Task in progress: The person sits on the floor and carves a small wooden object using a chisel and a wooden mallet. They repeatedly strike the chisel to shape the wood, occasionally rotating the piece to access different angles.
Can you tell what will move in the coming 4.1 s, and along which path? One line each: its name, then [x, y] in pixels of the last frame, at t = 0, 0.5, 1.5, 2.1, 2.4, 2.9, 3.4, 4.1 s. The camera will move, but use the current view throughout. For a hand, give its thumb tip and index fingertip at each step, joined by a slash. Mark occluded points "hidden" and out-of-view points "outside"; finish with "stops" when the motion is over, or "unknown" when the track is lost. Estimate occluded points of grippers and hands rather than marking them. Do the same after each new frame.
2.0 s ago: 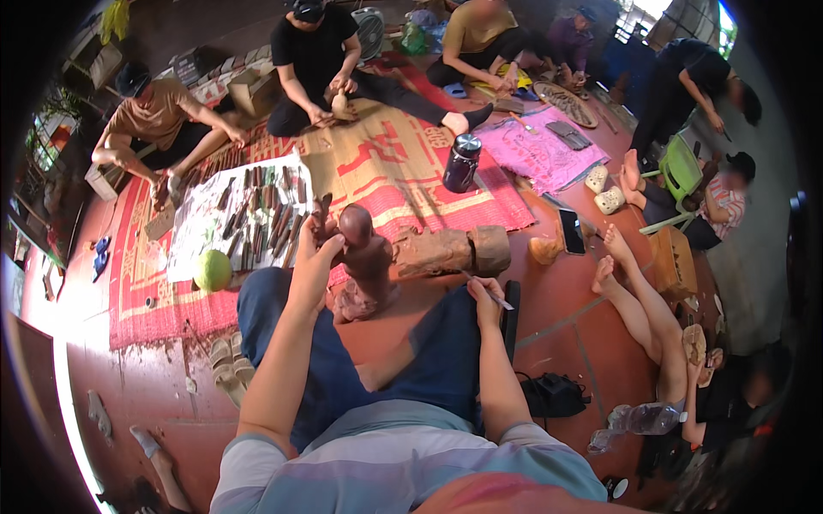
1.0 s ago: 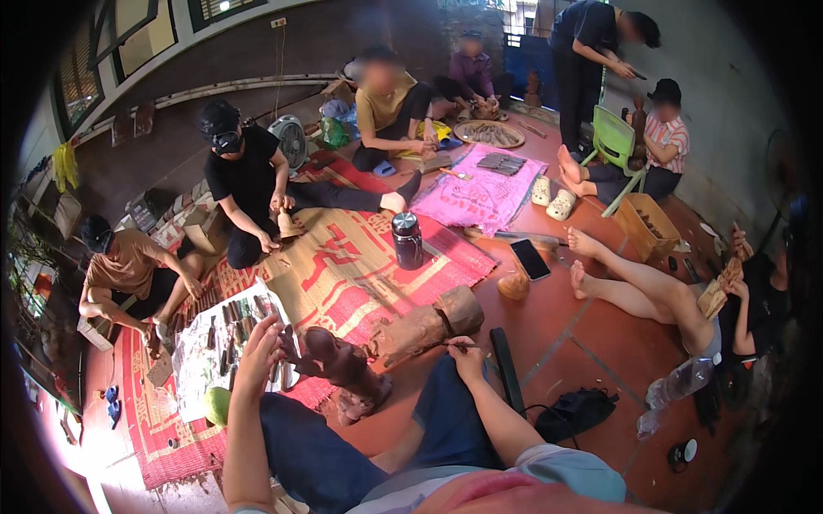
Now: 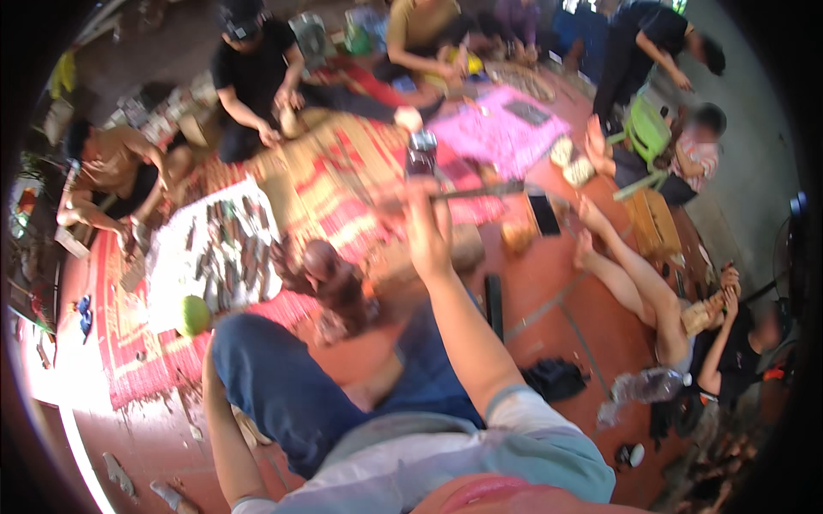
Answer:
long flat metal carving blade: [469, 193] [444, 259] [399, 210] [446, 215] [360, 218] [360, 156] [448, 215] [472, 293]
left hand: [216, 325]/[233, 319] [278, 209]/[291, 207] [305, 236]/[316, 237] [275, 206]/[306, 219] [286, 210]/[320, 225] [297, 220]/[324, 221] [324, 306]/[300, 248] [351, 240]/[350, 222]
right hand: [419, 193]/[402, 188] [405, 270]/[409, 263] [337, 244]/[344, 240] [395, 225]/[401, 222] [325, 259]/[326, 252] [331, 205]/[339, 203] [412, 241]/[415, 232] [443, 299]/[443, 298]

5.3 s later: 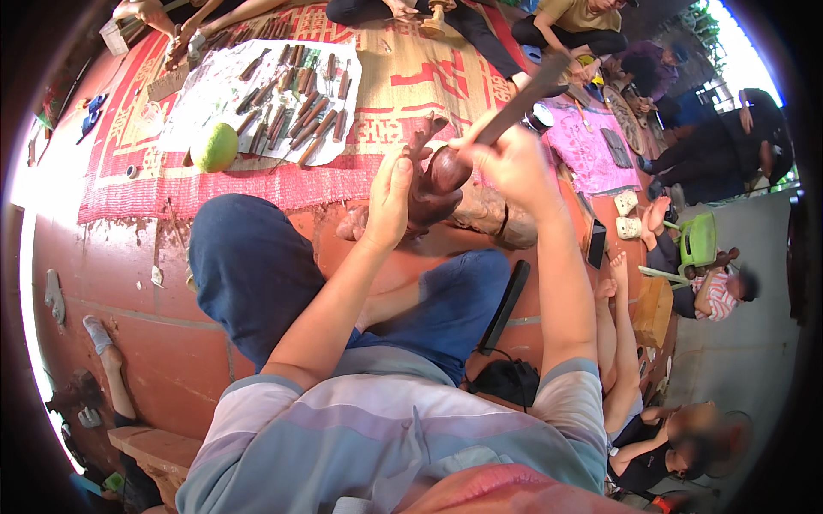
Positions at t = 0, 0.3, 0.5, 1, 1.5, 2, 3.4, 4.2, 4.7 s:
long flat metal carving blade: [514, 108] [497, 98] [488, 118] [498, 69] [489, 69] [467, 80] [492, 73] [525, 107] [537, 112]
left hand: [405, 161]/[422, 143] [400, 159]/[421, 137] [397, 158]/[418, 140] [388, 153]/[415, 146] [399, 160]/[419, 147] [401, 159]/[424, 150] [381, 163]/[407, 151] [389, 164]/[408, 153] [391, 160]/[413, 152]
right hand: [466, 155]/[471, 150] [457, 160]/[461, 155] [445, 168]/[450, 163] [453, 137]/[454, 133] [450, 131]/[454, 124] [445, 143]/[451, 134] [466, 122]/[473, 120] [475, 134]/[481, 132] [471, 141]/[476, 139]

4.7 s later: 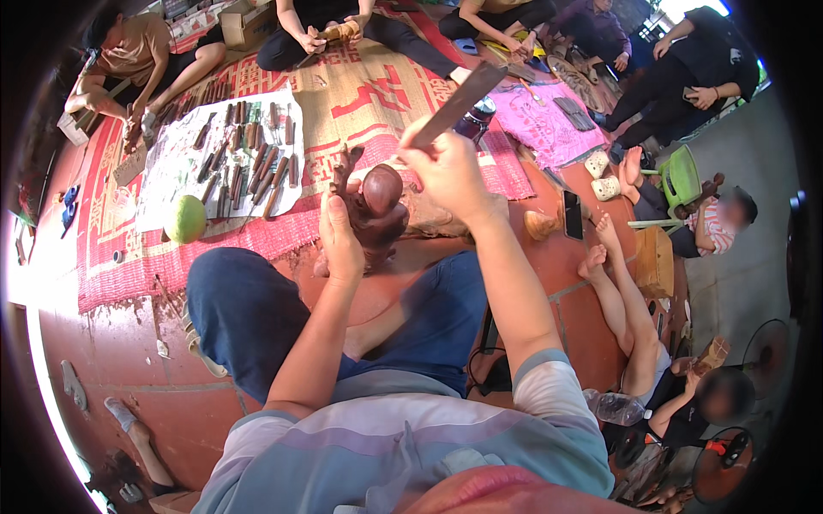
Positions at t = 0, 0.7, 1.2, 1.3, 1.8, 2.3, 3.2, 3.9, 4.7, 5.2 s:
long flat metal carving blade: [453, 109] [494, 139] [484, 213] [487, 213] [494, 225] [370, 105] [375, 95] [380, 99] [162, 88] [380, 133]
left hand: [329, 199]/[352, 183] [340, 205]/[349, 187] [416, 229]/[408, 184] [418, 245]/[409, 200] [409, 259]/[419, 231] [349, 181]/[354, 168] unknown
right hand: [396, 159]/[400, 156] [430, 154]/[436, 149] [445, 213]/[448, 212] [447, 214]/[450, 213] [462, 220]/[465, 217] [375, 167]/[374, 156] [371, 169]/[372, 161] [380, 158]/[384, 148] [220, 182]/[226, 168] [370, 197]/[371, 186]

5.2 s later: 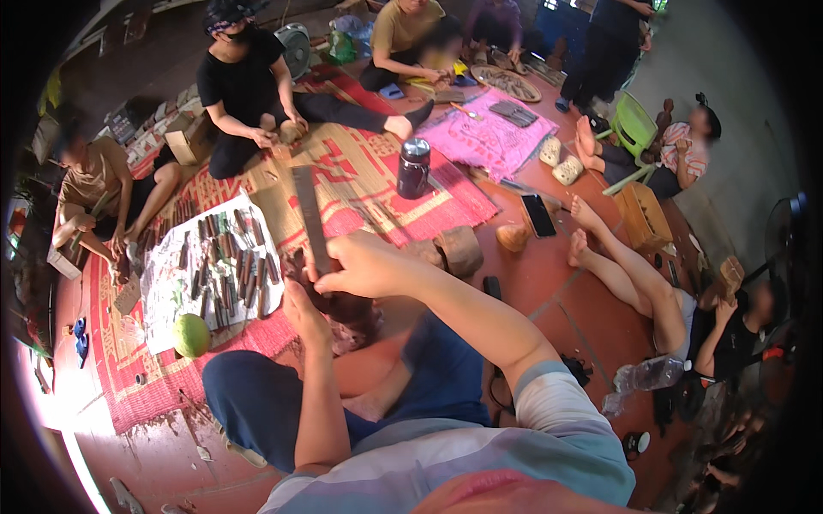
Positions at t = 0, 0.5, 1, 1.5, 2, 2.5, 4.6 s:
long flat metal carving blade: [312, 225] [330, 193] [317, 226] [359, 178] [369, 169] [324, 207] [484, 286]
left hand: [287, 282]/[305, 261] [297, 274]/[321, 264] [300, 277]/[320, 262] [296, 281]/[320, 272] [302, 282]/[310, 259] [301, 282]/[314, 258] [71, 251]/[78, 242]
right hand: [322, 284]/[322, 273] [335, 259]/[335, 252] [333, 270]/[335, 263] [335, 247]/[338, 240] [344, 230]/[346, 225] [334, 264]/[336, 255] [461, 293]/[461, 289]

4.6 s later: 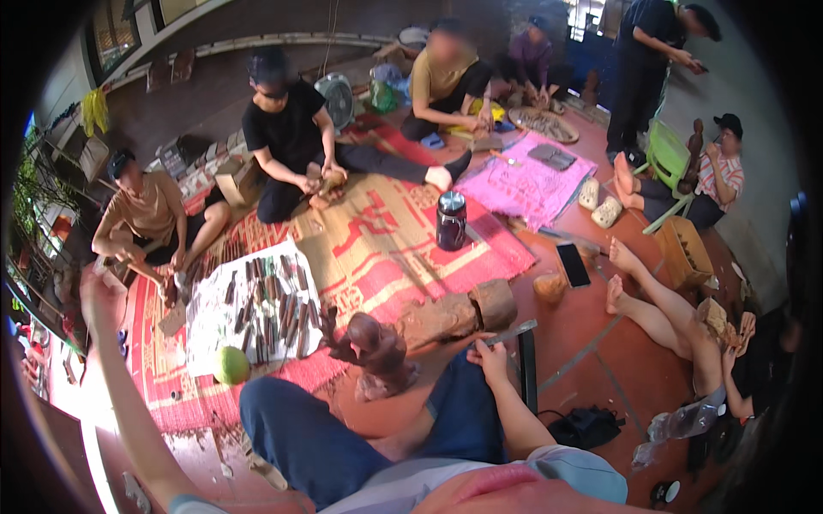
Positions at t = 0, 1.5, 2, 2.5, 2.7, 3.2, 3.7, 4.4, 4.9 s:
long flat metal carving blade: [504, 337] [335, 273] [410, 230] [332, 263] [341, 245] [329, 264] [332, 272] [324, 257] [315, 255]
left hand: [102, 281]/[109, 274] [319, 284]/[345, 300] [294, 343]/[317, 320] [348, 340]/[341, 325] [359, 341]/[345, 331] [385, 348]/[347, 330] [388, 346]/[345, 331] [379, 346]/[341, 332] [380, 348]/[338, 335]
right hand: [481, 344]/[482, 340] [343, 321]/[344, 314] [378, 272]/[379, 265] [344, 311]/[347, 302] [346, 303]/[351, 292] [347, 317]/[349, 307] [348, 316]/[350, 307] [334, 319]/[343, 308] [335, 315]/[339, 304]

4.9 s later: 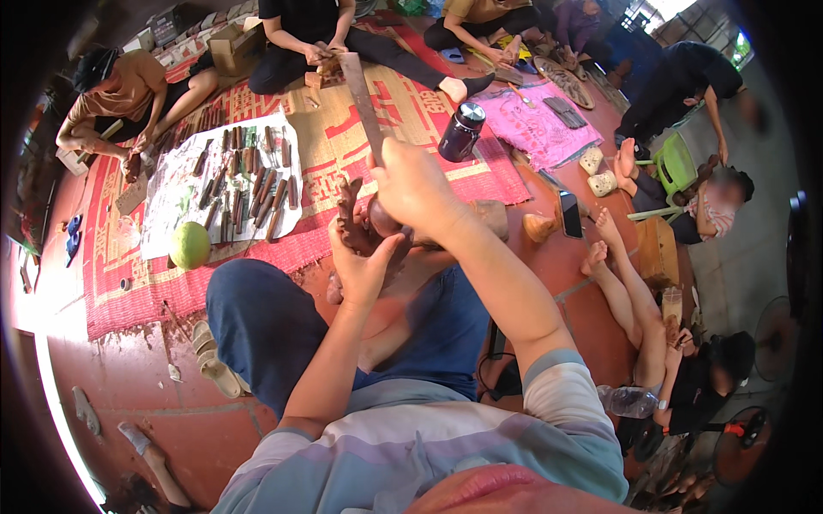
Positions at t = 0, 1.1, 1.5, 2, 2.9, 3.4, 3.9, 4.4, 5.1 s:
long flat metal carving blade: [364, 113] [427, 154] [447, 141] [409, 162] [494, 247] [484, 252] stops
left hand: [396, 237]/[352, 213] [396, 238]/[355, 212] [398, 240]/[363, 213] [404, 241]/[364, 211] [387, 237]/[334, 201] [419, 265]/[403, 219] [399, 290]/[384, 303] outside/[509, 501] [395, 198]/[407, 179]
right hand: [367, 185]/[375, 175] [389, 203]/[394, 198] [401, 189]/[405, 180] [396, 190]/[401, 186] [462, 255]/[464, 253] [456, 257]/[457, 257] stops

